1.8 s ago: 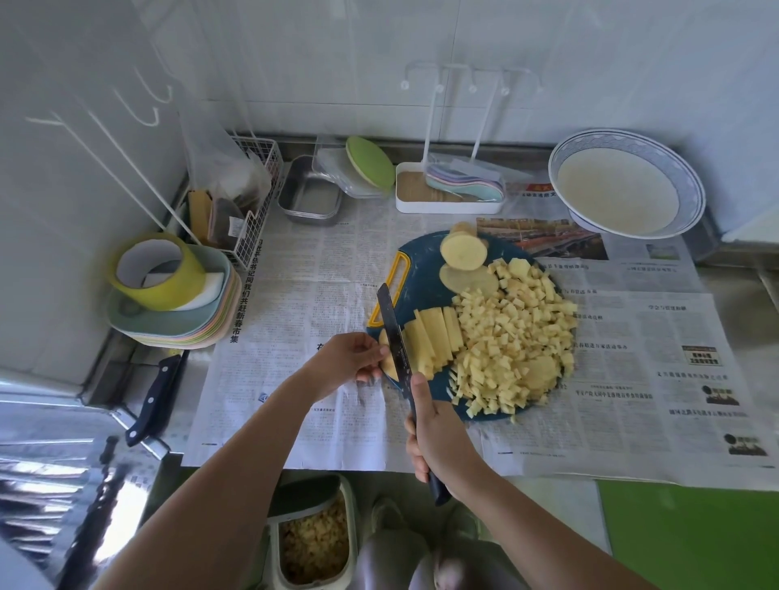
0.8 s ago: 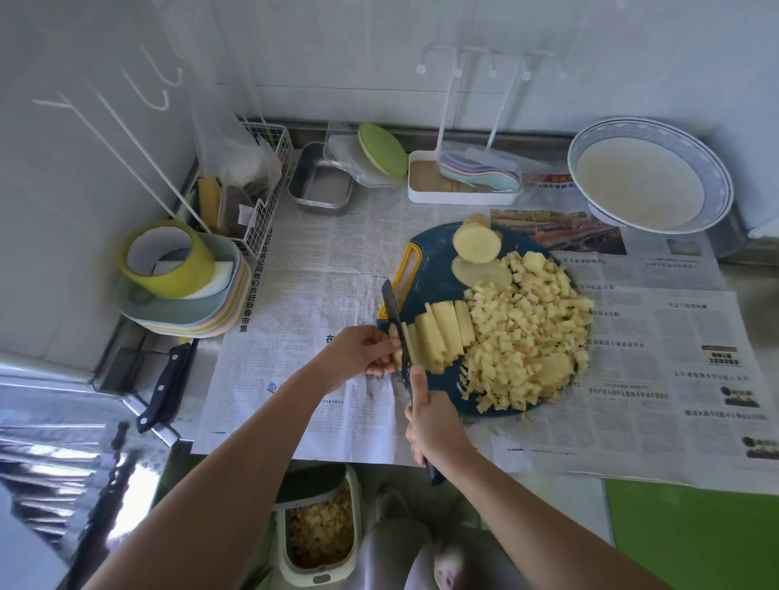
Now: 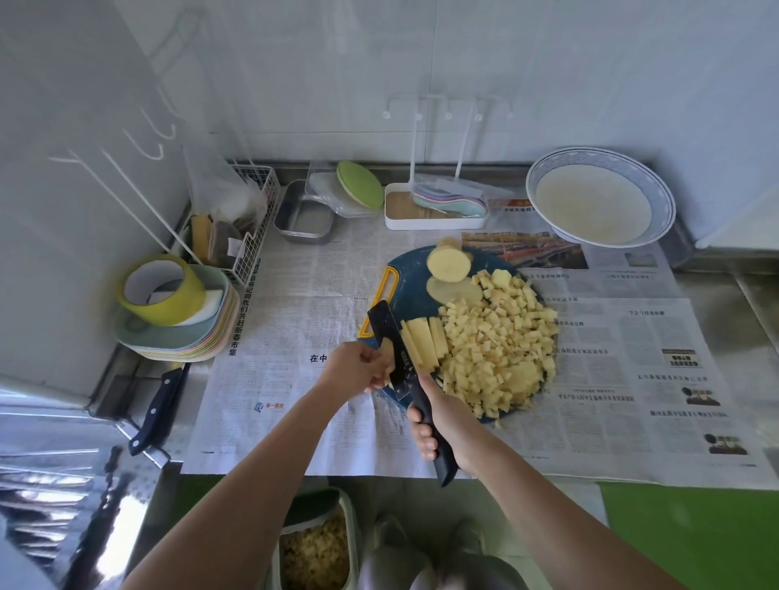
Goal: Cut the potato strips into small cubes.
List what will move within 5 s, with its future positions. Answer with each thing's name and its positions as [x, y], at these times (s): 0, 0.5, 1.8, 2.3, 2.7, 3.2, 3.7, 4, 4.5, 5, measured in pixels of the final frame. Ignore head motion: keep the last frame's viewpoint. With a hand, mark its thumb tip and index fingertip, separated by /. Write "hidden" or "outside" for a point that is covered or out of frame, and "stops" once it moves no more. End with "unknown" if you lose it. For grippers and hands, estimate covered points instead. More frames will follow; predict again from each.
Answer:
black kitchen knife: [407, 377] [405, 373] [437, 353] [460, 335] [500, 342] [526, 338] [532, 336] [534, 336] [526, 342] [525, 343]
bunch of potato strips: [420, 344] [419, 344] [402, 361] [412, 357] [422, 347] [420, 335] [411, 336] stops
left hand: [389, 359]/[382, 371] [387, 362]/[381, 371] [377, 335]/[388, 333] [404, 333]/[412, 340] [406, 332]/[379, 334] [447, 335]/[369, 333] [438, 334]/[365, 335] [430, 345]/[370, 344] [427, 344]/[374, 334] [435, 357]/[378, 332]
right hand: [417, 367]/[420, 420] [391, 389]/[415, 378] [445, 382]/[457, 379] [466, 367]/[469, 364] [500, 375]/[505, 373] [528, 373]/[535, 372] [535, 372]/[543, 373] [537, 371]/[547, 374] [530, 374]/[534, 372] [530, 381]/[537, 380]

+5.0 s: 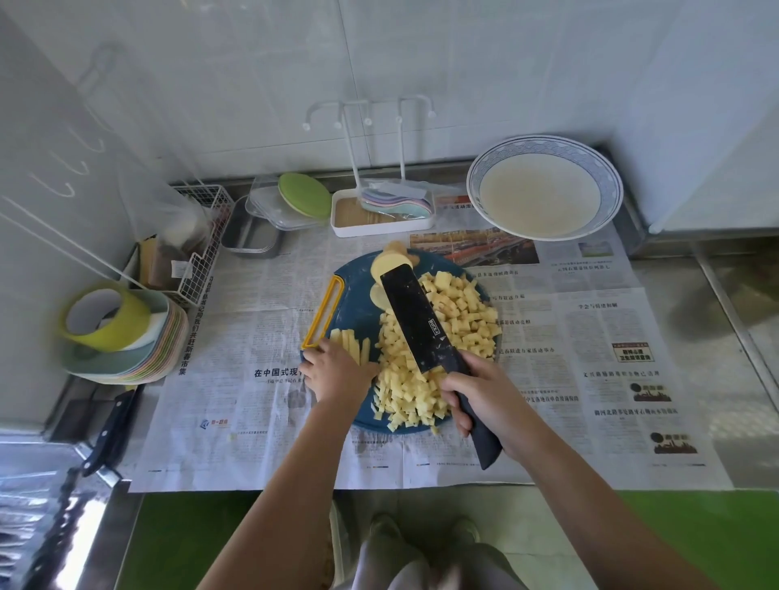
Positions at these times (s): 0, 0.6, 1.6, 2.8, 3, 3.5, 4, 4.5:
black kitchen knife: [438, 352] [389, 378] [362, 381] [409, 401] [415, 403] [381, 405] [364, 401] [355, 406]
bunch of potato strips: [349, 349] [349, 371] [345, 376] [329, 370] [326, 369] [346, 375] stops
left hand: [375, 365]/[318, 343] [339, 400]/[359, 345] [359, 395]/[347, 347] [390, 409]/[374, 406] [384, 404]/[374, 402] [337, 378]/[333, 376] [344, 372]/[342, 346] [346, 368]/[341, 348]
right hand: [444, 390]/[448, 389] [388, 404]/[387, 396] [349, 409]/[363, 376] [399, 422]/[398, 445] [405, 426]/[404, 442] [377, 429]/[376, 454] [353, 419]/[357, 434] [342, 429]/[352, 433]

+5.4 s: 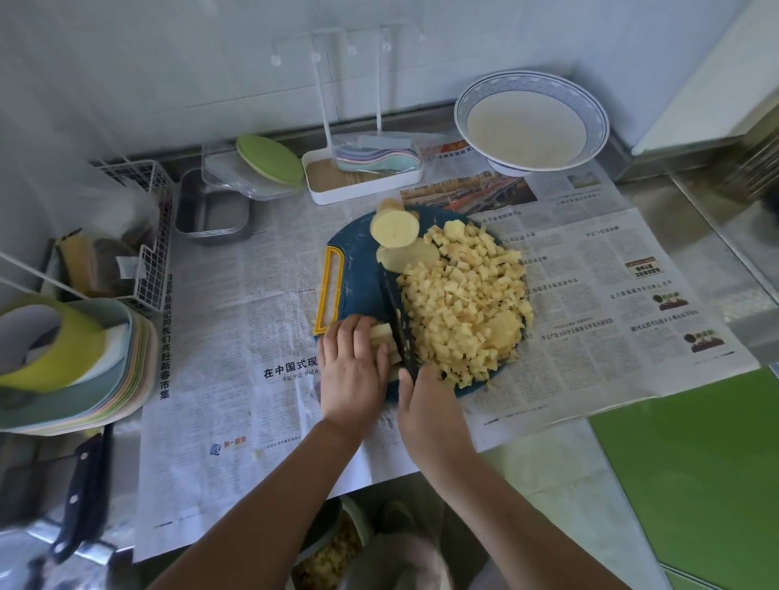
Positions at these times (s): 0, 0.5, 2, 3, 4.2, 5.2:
black kitchen knife: [407, 356] [409, 370] [393, 378] [390, 353] [376, 390] [375, 378]
bunch of potato strips: [381, 344] [380, 348] [370, 351] stops
left hand: [378, 342]/[365, 321] [371, 339]/[356, 320] [361, 336]/[351, 315] [359, 340]/[355, 320] [346, 351]/[342, 324] [347, 331]/[344, 319]
right hand: [402, 366]/[407, 380] [408, 394]/[411, 411] [392, 404]/[398, 420] [389, 368]/[396, 382] [367, 428]/[390, 437] [377, 390]/[391, 387]

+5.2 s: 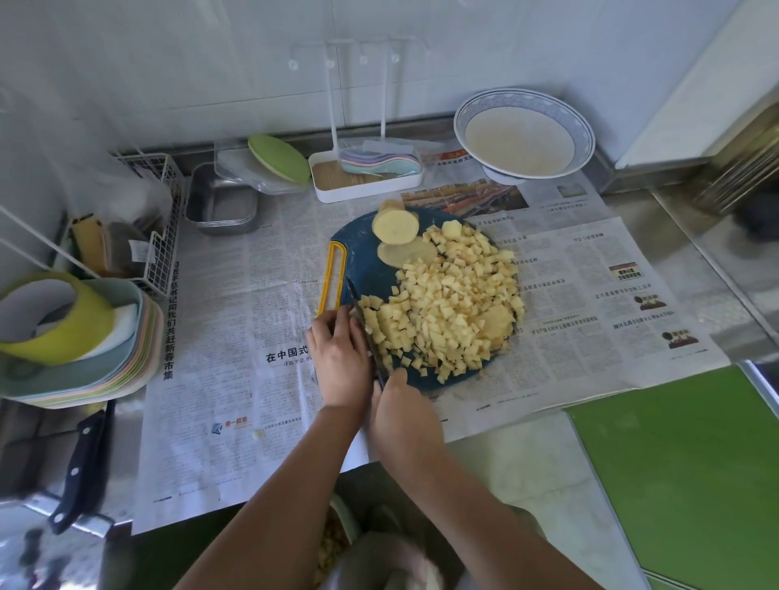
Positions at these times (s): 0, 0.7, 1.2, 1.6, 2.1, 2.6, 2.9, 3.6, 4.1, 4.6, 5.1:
black kitchen knife: [375, 362] [384, 338] [376, 348] [398, 330] [386, 362] [382, 370] [380, 367] [381, 345] [407, 344] [427, 345] [442, 351]
bunch of potato strips: [364, 338] [360, 325] [362, 328] [369, 337] [363, 338] [365, 337] [365, 336] [369, 348] [372, 357] [360, 341] [362, 344]
left hand: [349, 318]/[346, 309] [351, 318]/[350, 308] [348, 316]/[354, 310] [347, 320]/[350, 312] [340, 325]/[345, 323] [343, 318]/[347, 323] [342, 318]/[349, 327] [344, 317]/[350, 324] [344, 316]/[349, 318] [400, 364]/[387, 360] [403, 356]/[398, 354]
right hand: [377, 373]/[390, 372] [385, 346]/[394, 356] [380, 356]/[391, 356] [401, 339]/[414, 369] [384, 380]/[396, 382] [383, 384]/[393, 383] [380, 381]/[392, 380] [387, 356]/[395, 372] [408, 354]/[423, 384] [426, 358]/[432, 388] [440, 364]/[445, 394]

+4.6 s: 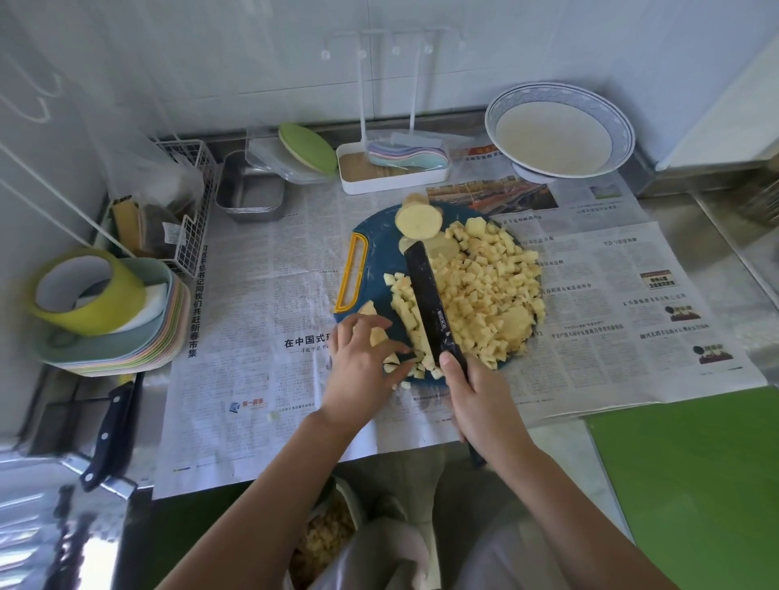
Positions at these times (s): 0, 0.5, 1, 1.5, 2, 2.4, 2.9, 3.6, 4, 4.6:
black kitchen knife: [442, 342] [456, 349] [423, 373] [432, 365] [413, 363] [406, 357] [410, 359] [405, 342] stops
bunch of potato strips: [376, 333] [377, 337] [379, 341] [379, 336] [381, 329] [377, 324] [377, 318] [373, 313] [380, 335] [374, 331]
left hand: [413, 359]/[402, 354] [417, 351]/[413, 349] [377, 348]/[377, 342] [406, 368]/[360, 298] [406, 351]/[360, 291] [374, 314]/[361, 308] [371, 315]/[366, 321] [375, 319]/[367, 317] [358, 297]/[360, 289] [357, 307]/[365, 302]
right hand: [440, 355]/[445, 386] [454, 362]/[457, 392] [422, 400]/[423, 419] [431, 391]/[434, 413] [414, 392]/[420, 405] [406, 383]/[410, 400] [414, 374]/[418, 408] [407, 356]/[407, 380] [401, 353]/[408, 368] [404, 356]/[409, 391]

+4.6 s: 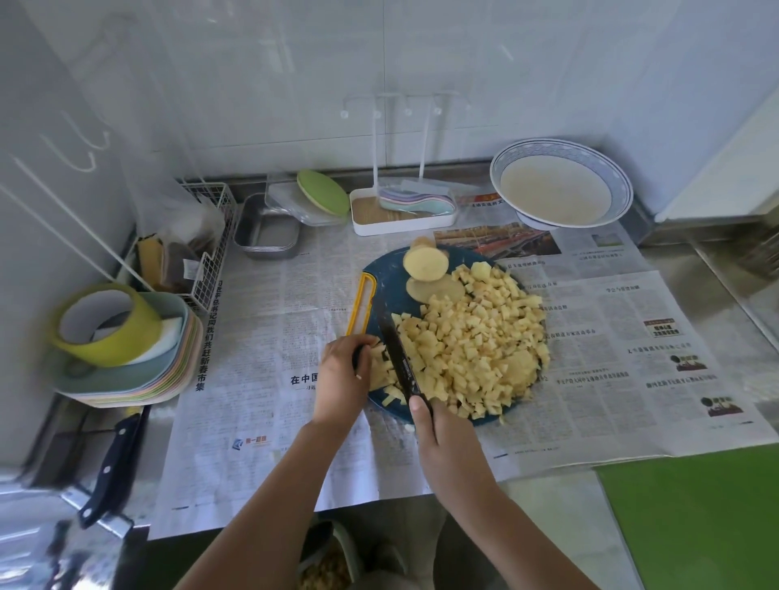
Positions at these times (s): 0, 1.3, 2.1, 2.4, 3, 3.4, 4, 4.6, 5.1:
black kitchen knife: [408, 382] [403, 369] [386, 389] [379, 379] [406, 383] [394, 387] [388, 392] [432, 363] [488, 332]
left hand: [364, 347]/[372, 341] [369, 374]/[356, 347] [368, 389]/[365, 367] [368, 395]/[371, 373] [370, 378]/[371, 356] [365, 367]/[367, 366] [367, 366]/[368, 364] [367, 374]/[380, 356] [447, 284]/[433, 250]
right hand: [409, 399]/[413, 434] [411, 379]/[411, 416] [388, 403]/[394, 420] [377, 389]/[389, 402] [412, 393]/[416, 424] [402, 404]/[407, 436] [394, 407]/[395, 430] [436, 365]/[449, 410] [491, 320]/[501, 365]

